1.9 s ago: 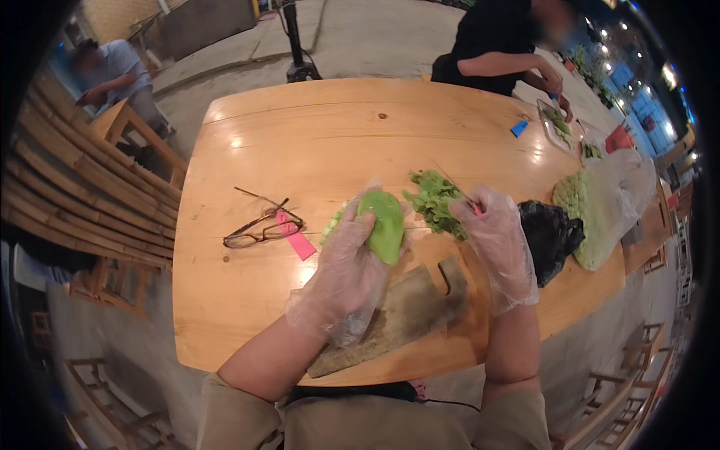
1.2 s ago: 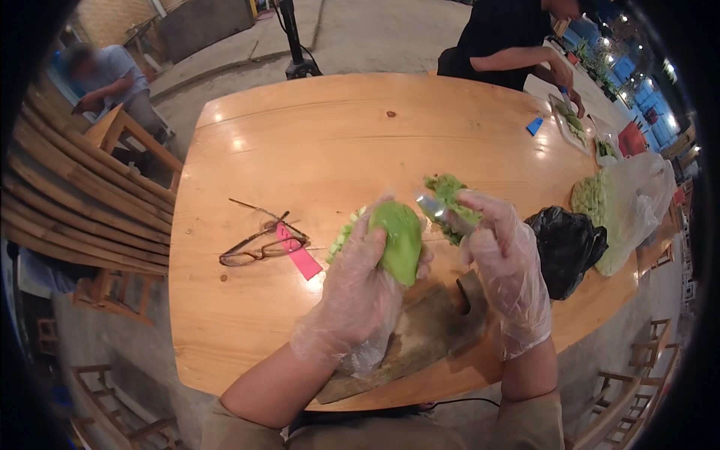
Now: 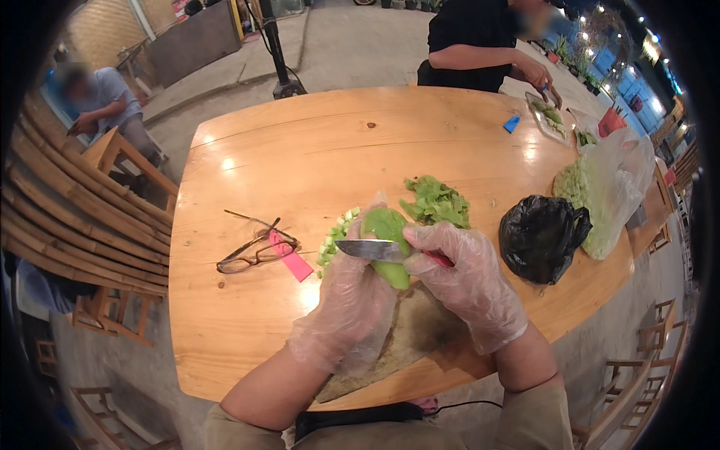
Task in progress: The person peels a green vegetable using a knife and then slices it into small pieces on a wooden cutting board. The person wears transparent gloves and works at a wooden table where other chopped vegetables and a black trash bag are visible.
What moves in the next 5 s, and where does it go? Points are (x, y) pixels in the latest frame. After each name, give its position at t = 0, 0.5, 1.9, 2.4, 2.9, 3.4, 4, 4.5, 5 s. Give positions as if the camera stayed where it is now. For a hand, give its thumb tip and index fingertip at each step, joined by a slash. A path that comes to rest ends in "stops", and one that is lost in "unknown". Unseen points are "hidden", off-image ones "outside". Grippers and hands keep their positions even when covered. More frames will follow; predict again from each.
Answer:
green chayote: (387, 243) (384, 246) (380, 236) (382, 245) (385, 244) (394, 257) (376, 239) (361, 241) (376, 241)
small knife with pink handle: (395, 252) (389, 253) (388, 242) (388, 253) (387, 251) (394, 234) (450, 191) (439, 184) (420, 242)
left hand: (359, 228)/(386, 206) (362, 238)/(379, 207) (369, 234)/(374, 199) (359, 240)/(366, 207) (377, 241)/(373, 208) (390, 257)/(386, 211) (370, 231)/(365, 200) (343, 236)/(350, 205) (356, 230)/(366, 205)
right hand: (410, 264)/(406, 234) (405, 264)/(406, 229) (401, 252)/(399, 217) (403, 261)/(399, 221) (401, 263)/(401, 226) (416, 241)/(406, 219) (467, 194)/(471, 208) (455, 191)/(451, 186) (434, 246)/(421, 218)

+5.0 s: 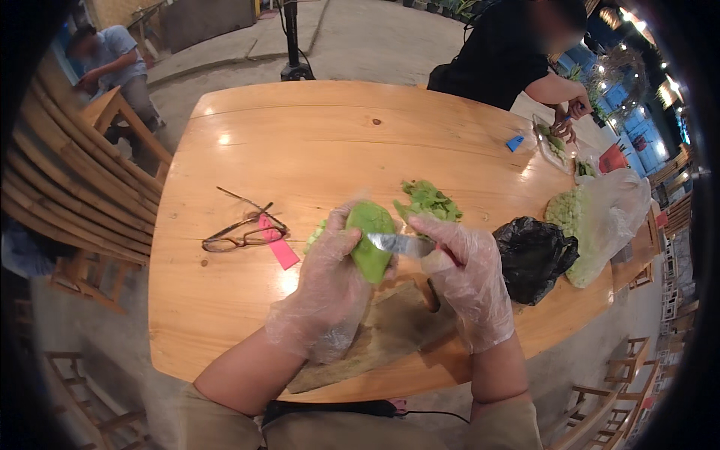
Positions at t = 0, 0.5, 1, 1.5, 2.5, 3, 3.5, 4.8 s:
green chayote: (370, 238) (386, 222) (384, 225) (394, 228) (379, 225) (380, 226) (380, 225) (372, 227)
small knife with pink handle: (414, 246) (429, 205) (517, 228) (613, 213) (401, 248) (395, 248) stops
left hand: (353, 225)/(365, 201) (355, 209)/(380, 190) (359, 215)/(372, 192) (366, 216)/(387, 195) (349, 213)/(365, 188) (355, 215)/(366, 185) (359, 218)/(366, 186) (355, 227)/(353, 194)
right hand: (427, 252)/(419, 222) (446, 216)/(443, 196) (499, 225)/(507, 192) (606, 229)/(602, 218) (413, 260)/(410, 210) (417, 262)/(407, 218) (407, 260)/(405, 218) (402, 260)/(398, 226)

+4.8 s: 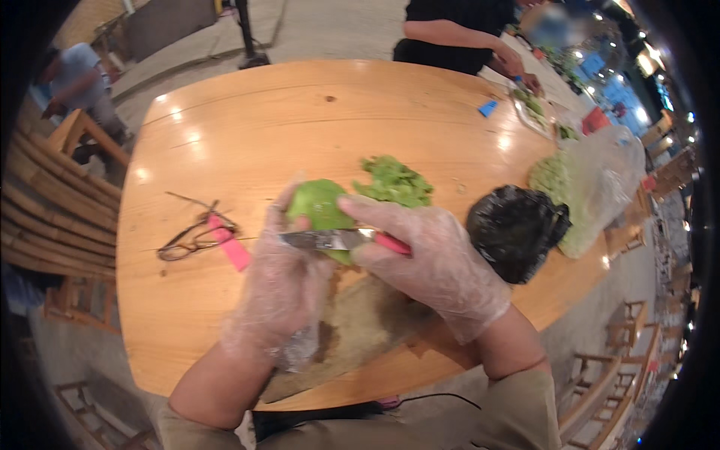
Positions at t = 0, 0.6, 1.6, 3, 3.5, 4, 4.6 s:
green chayote: (322, 215) (332, 218) (334, 223) (336, 228) (349, 238) (340, 224) (334, 222)
small knife with pink handle: (348, 240) (348, 239) (339, 233) (356, 232) (358, 212) (405, 178) (404, 172)
left hand: (299, 219)/(299, 181) (325, 228)/(314, 186) (324, 239)/(316, 191) (329, 234)/(324, 179) (351, 245)/(348, 198) (335, 222)/(325, 182) (324, 218)/(318, 179)
right hand: (356, 251)/(348, 211) (361, 251)/(357, 213) (363, 252)/(365, 225) (371, 250)/(369, 216) (372, 231)/(372, 221) (422, 197)/(421, 183) (427, 194)/(414, 165)

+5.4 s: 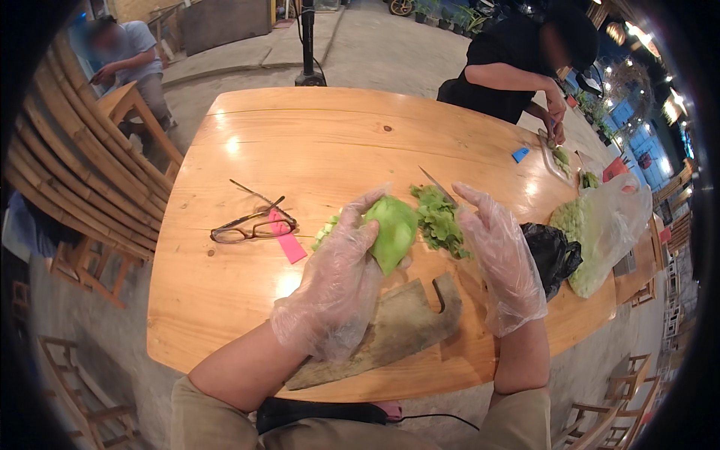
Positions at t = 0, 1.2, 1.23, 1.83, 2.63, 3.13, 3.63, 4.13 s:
green chayote: (390, 231) (401, 230) (400, 229) (400, 232) (403, 236) (404, 234) (406, 242) (392, 231)
small knife with pink handle: (449, 197) (419, 254) (418, 254) (420, 253) (412, 248) (419, 248) (414, 236) (458, 233)
left hand: (375, 219)/(386, 193) (375, 219)/(391, 193) (374, 218)/(390, 193) (380, 221)/(384, 195) (406, 252)/(392, 203) (395, 234)/(391, 199) (401, 250)/(402, 211) (381, 226)/(380, 195)
right hand: (464, 211)/(461, 193) (430, 263)/(422, 222) (429, 263)/(422, 222) (434, 262)/(424, 226) (425, 262)/(426, 238) (430, 261)/(428, 227) (429, 246)/(433, 238) (459, 210)/(453, 205)

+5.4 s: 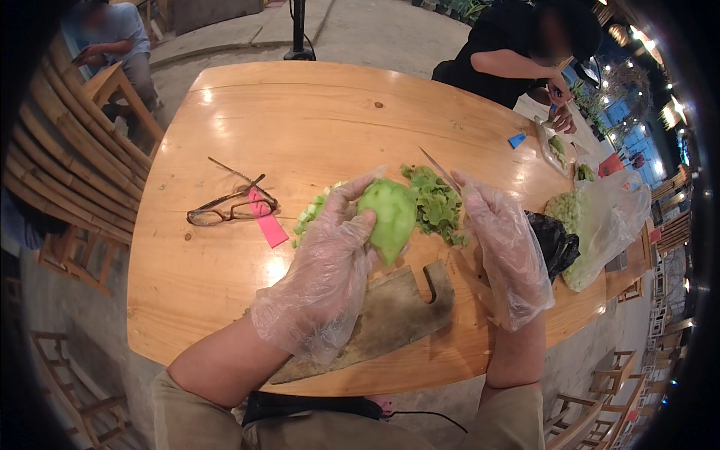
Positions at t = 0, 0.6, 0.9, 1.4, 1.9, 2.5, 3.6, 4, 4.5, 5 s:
green chayote: (388, 217) (386, 214) (386, 216) (392, 224) (396, 221) (398, 233) (384, 220) (383, 219) (380, 218) (375, 222)
small knife with pink handle: (450, 180) (406, 244) (405, 241) (401, 232) (410, 239) (420, 204) (445, 196) (452, 196) (475, 192) (474, 193)
left hand: (371, 208)/(376, 177) (368, 208)/(371, 177) (372, 211)/(368, 179) (384, 230)/(375, 188) (398, 240)/(380, 185) (393, 235)/(380, 194) (366, 210)/(368, 183) (359, 205)/(369, 180) stops
right hand: (471, 194)/(457, 179) (427, 252)/(416, 209) (424, 250)/(414, 208) (421, 246)/(416, 212) (427, 248)/(420, 209) (438, 222)/(433, 197) (461, 215)/(458, 182) (458, 213)/(459, 192) (466, 199)/(469, 204) (460, 204)/(453, 204)

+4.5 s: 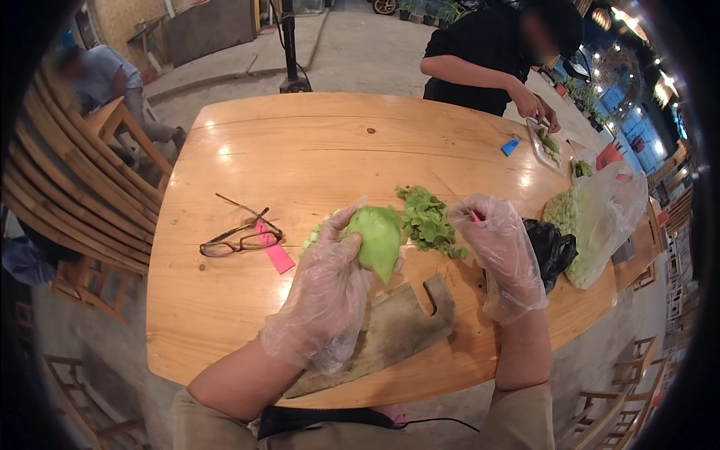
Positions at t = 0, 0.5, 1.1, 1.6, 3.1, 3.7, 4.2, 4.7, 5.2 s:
green chayote: (376, 240) (372, 244) (369, 244) (375, 248) (384, 255) (385, 254) (389, 255) (384, 250) (388, 257)
small knife with pink handle: (466, 206) (466, 206) (440, 205) (400, 258) (395, 258) (395, 253) (396, 251) (393, 241) (402, 241)
left hand: (353, 229)/(364, 202) (353, 230)/(364, 205) (339, 221)/(370, 208) (347, 222)/(376, 210) (370, 238)/(384, 212) (383, 250)/(386, 213) (383, 253)/(385, 209) (385, 244)/(380, 205) (395, 254)/(390, 217)
right hand: (457, 213)/(462, 218) (452, 219)/(447, 219) (450, 221)/(448, 204) (413, 267)/(402, 231) (411, 266)/(412, 239) (404, 264)/(408, 240) (413, 262)/(407, 235) (406, 256)/(402, 230) (411, 251)/(407, 230)

